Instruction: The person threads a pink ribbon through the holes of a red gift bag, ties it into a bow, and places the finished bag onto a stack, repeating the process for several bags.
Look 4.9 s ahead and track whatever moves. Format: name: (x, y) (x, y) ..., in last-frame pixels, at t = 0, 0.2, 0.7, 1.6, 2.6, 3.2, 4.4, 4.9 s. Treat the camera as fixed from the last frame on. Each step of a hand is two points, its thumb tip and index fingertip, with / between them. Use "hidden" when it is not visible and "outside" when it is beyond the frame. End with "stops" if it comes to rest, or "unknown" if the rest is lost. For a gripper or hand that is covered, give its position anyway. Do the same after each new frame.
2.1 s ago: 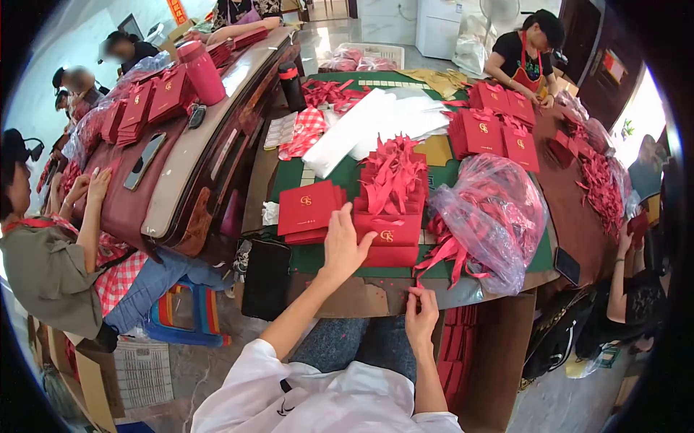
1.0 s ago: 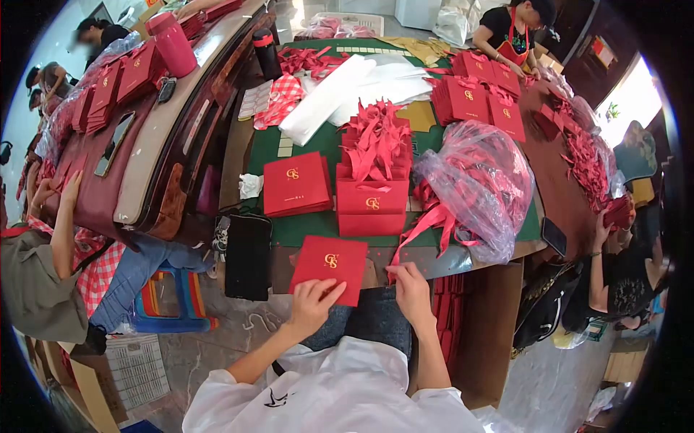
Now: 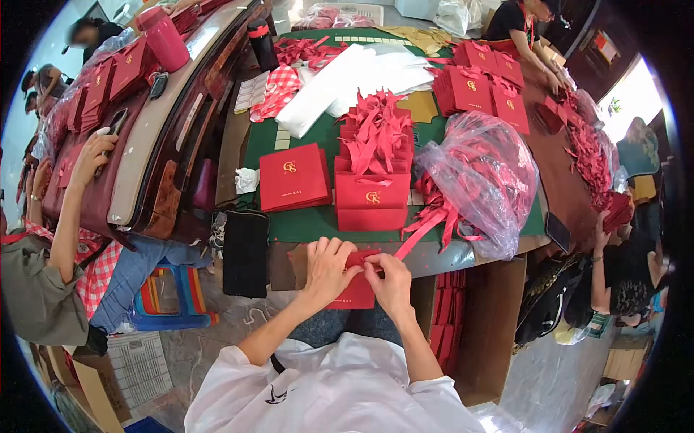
pink ribbon: (410, 244) (409, 244) (407, 248) (380, 278) (382, 274) (371, 273) (393, 254) (387, 255)
left hand: (358, 268)/(353, 251) (357, 264)/(356, 256) (357, 264)/(361, 259) (367, 278)/(368, 273) (365, 247)/(364, 234) (343, 289)/(345, 288) (334, 246)/(333, 232) (333, 243)/(334, 240)
right hand: (369, 265)/(371, 261) (369, 266)/(372, 263) (368, 262)/(372, 259) (377, 269)/(373, 266) (375, 263)/(373, 260) (389, 254)/(395, 246) (351, 247)/(355, 246) (345, 252)/(348, 251)

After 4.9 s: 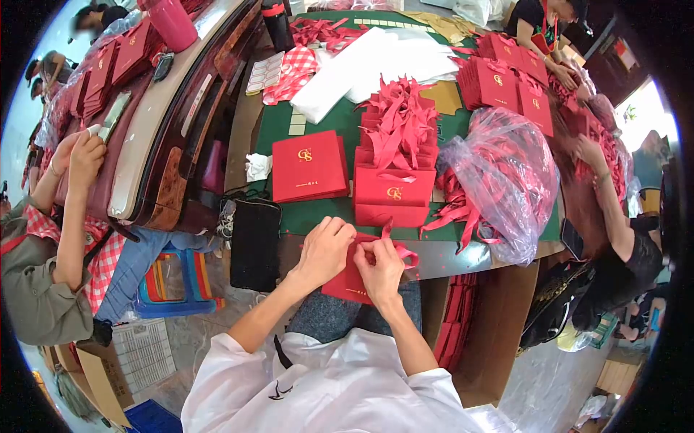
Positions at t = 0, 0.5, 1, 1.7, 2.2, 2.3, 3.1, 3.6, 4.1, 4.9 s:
red gift bag with gold logo: (357, 268) (360, 271) (361, 272) (359, 278) (360, 270) (361, 270) (339, 266) stops
pink ribbon: (404, 253) (405, 258) (407, 260) (363, 274) (366, 269) (366, 269) (348, 247) stops
stack of red gift bags with ribbon handles: (395, 160) (395, 160) (395, 160) (395, 160) (395, 160) (395, 160) (395, 160) (397, 145) (399, 132) (493, 100)
left hand: (349, 240)/(351, 237) (348, 244)/(348, 239) (350, 244)/(349, 242) (357, 272)/(358, 267) (359, 267)/(363, 264) (365, 267)/(367, 262) (334, 226)/(324, 209) (387, 176)/(342, 131) (394, 139)/(390, 125) (473, 89)/(470, 75)
right hand: (361, 249)/(364, 249) (357, 251)/(363, 253) (355, 253)/(361, 248) (366, 259)/(369, 258) (366, 257)/(368, 255) (368, 251)/(367, 252) (402, 206)/(450, 169) (392, 206)/(438, 172) (400, 161)/(440, 139) (516, 139)/(545, 138)

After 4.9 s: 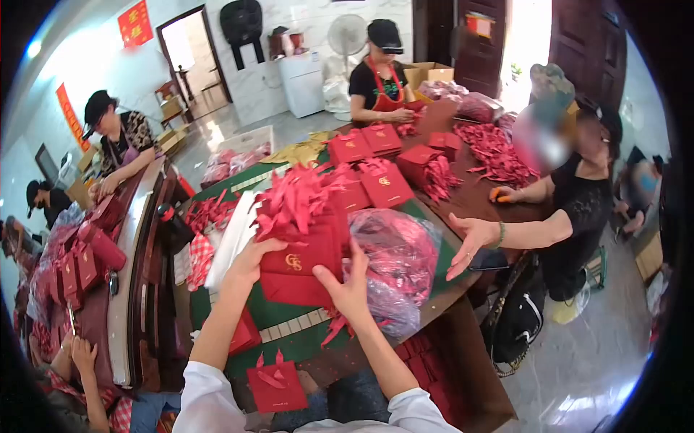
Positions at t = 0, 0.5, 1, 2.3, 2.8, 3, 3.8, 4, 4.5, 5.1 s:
red gift bag with gold logo: (276, 388) (276, 388) (276, 388) (276, 388) (276, 388) (284, 385) (311, 379) stops
pink ribbon: (272, 377) (272, 377) (272, 377) (272, 377) (272, 377) (272, 377) (272, 377) (272, 377) (296, 367) (299, 367)
stack of red gift bags with ribbon handles: (303, 240) (436, 236) (450, 218) hidden hidden hidden hidden hidden hidden hidden
left hand: (279, 247)/(282, 231) (429, 226)/(431, 224) (444, 210)/(446, 212) (326, 332)/(328, 323) (248, 376)/(240, 364) (254, 381)/(237, 364) (277, 367)/(271, 354) (278, 365)/(273, 353) (282, 352)/(278, 343) (289, 347)/(285, 345)
right hand: (313, 270)/(354, 240) (462, 281)/(466, 273) (413, 315)/(429, 301) (420, 316)/(426, 304) (327, 366)/(323, 359) (293, 369)/(293, 359) (313, 351)/(313, 345) (314, 351)/(314, 346) (301, 339)/(306, 336) (303, 344)/(305, 340)

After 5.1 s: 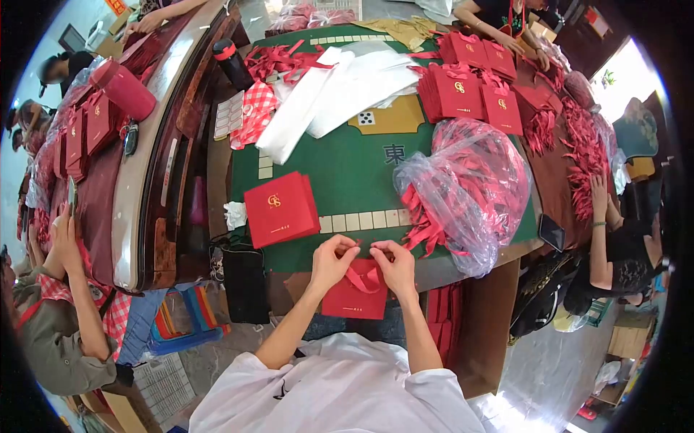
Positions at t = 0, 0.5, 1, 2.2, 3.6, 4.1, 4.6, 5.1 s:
red gift bag with gold logo: (356, 289) (356, 288) (359, 288) (359, 284) (346, 273) (353, 271) (358, 275) (360, 276)
pink ribbon: (363, 278) (363, 277) (366, 277) (379, 244) (340, 227) (347, 223) (343, 222) (341, 226)
left hand: (355, 248)/(350, 245) (362, 256)/(359, 252) (366, 257)/(362, 252) (339, 301)/(341, 276) (366, 312)/(366, 275) (369, 290)/(369, 260) (361, 262)/(362, 242) (360, 258)/(362, 248)
right hand: (375, 249)/(377, 244) (370, 253)/(368, 248) (372, 252)/(370, 250) (390, 223)/(391, 223) (376, 248)/(368, 236) (396, 265)/(394, 255) (380, 260)/(383, 254) (373, 259)/(379, 259)

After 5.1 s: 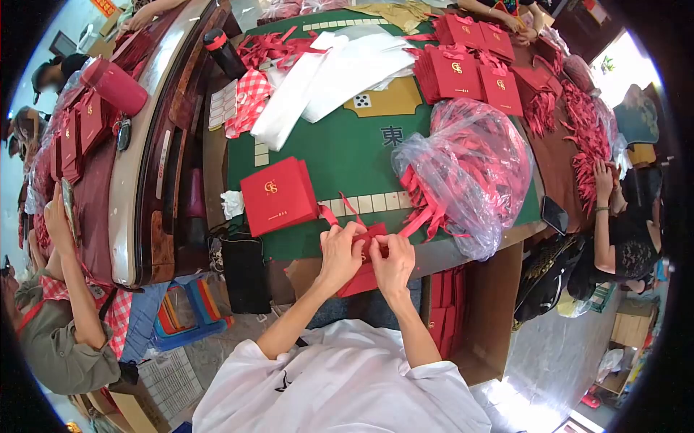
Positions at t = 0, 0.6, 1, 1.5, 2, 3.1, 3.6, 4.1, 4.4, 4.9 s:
red gift bag with gold logo: (361, 261) (361, 262) (359, 264) (351, 271) (355, 272) (361, 262) (359, 262) (357, 263) (353, 264) (358, 268)
pink ribbon: (339, 210) (344, 213) (343, 213) (356, 222) (361, 223) (350, 208) (351, 208) (350, 210) (352, 212) (358, 218)
pink ribbon: (413, 225) (413, 226) (413, 226) (410, 227) (385, 260) (411, 234) (366, 246) (360, 256) (349, 266) (349, 253)
left hand: (360, 243)/(362, 232) (364, 244)/(368, 236) (363, 245)/(363, 236) (369, 256)/(369, 252) (375, 263)/(375, 259) (367, 238)/(364, 232) (364, 235)/(365, 227) (350, 255)/(350, 249) (332, 246)/(330, 229) (339, 248)/(340, 240)
right hand: (373, 243)/(379, 242) (374, 243)/(379, 241) (375, 245)/(376, 239) (381, 245)/(382, 247) (372, 245)/(376, 248) (397, 241)/(402, 238) (368, 266)/(367, 260) (359, 235)/(360, 225) (349, 246)/(353, 243) (352, 253)/(357, 253)

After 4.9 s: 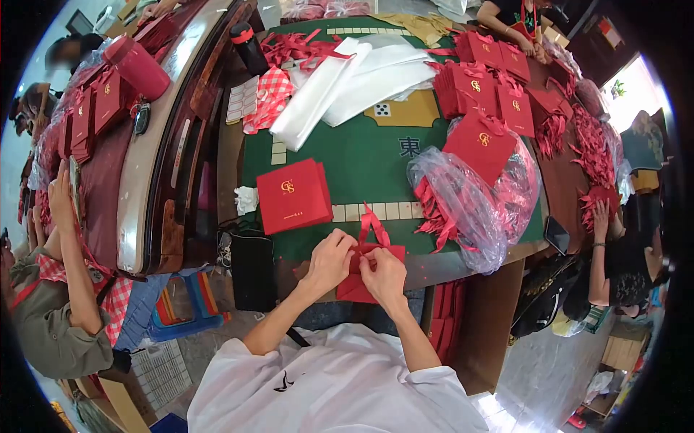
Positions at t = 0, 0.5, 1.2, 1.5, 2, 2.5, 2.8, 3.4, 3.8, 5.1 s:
red gift bag with gold logo: (369, 274) (371, 273) (383, 268) (378, 271) (372, 279) (374, 281) (374, 279) (373, 280) (369, 276) (364, 181)
pink ribbon: (372, 224) (376, 225) (371, 220) (373, 222) (374, 226) (370, 229) (376, 231) (373, 222) (372, 214) (360, 135)
pink ribbon: (362, 258) (368, 257) (380, 250) (371, 256) (380, 285) (378, 278) (382, 272) (380, 270) (378, 264) (362, 151)
left hand: (351, 253)/(353, 245) (354, 253)/(360, 247) (354, 253)/(357, 249) (363, 253)/(358, 246) (364, 259)/(363, 257) (360, 257)/(360, 253) (360, 246)/(361, 239) (376, 238)/(371, 230) (379, 236)/(376, 232) (352, 189)/(343, 160)
right hand: (364, 258)/(368, 259) (365, 255)/(370, 255) (363, 257)/(370, 257) (375, 253)/(379, 247) (371, 250)/(368, 249) (373, 223)/(373, 225) (399, 215)/(404, 217) (389, 235)/(393, 234) (385, 233)/(386, 234) (412, 214)/(414, 206)

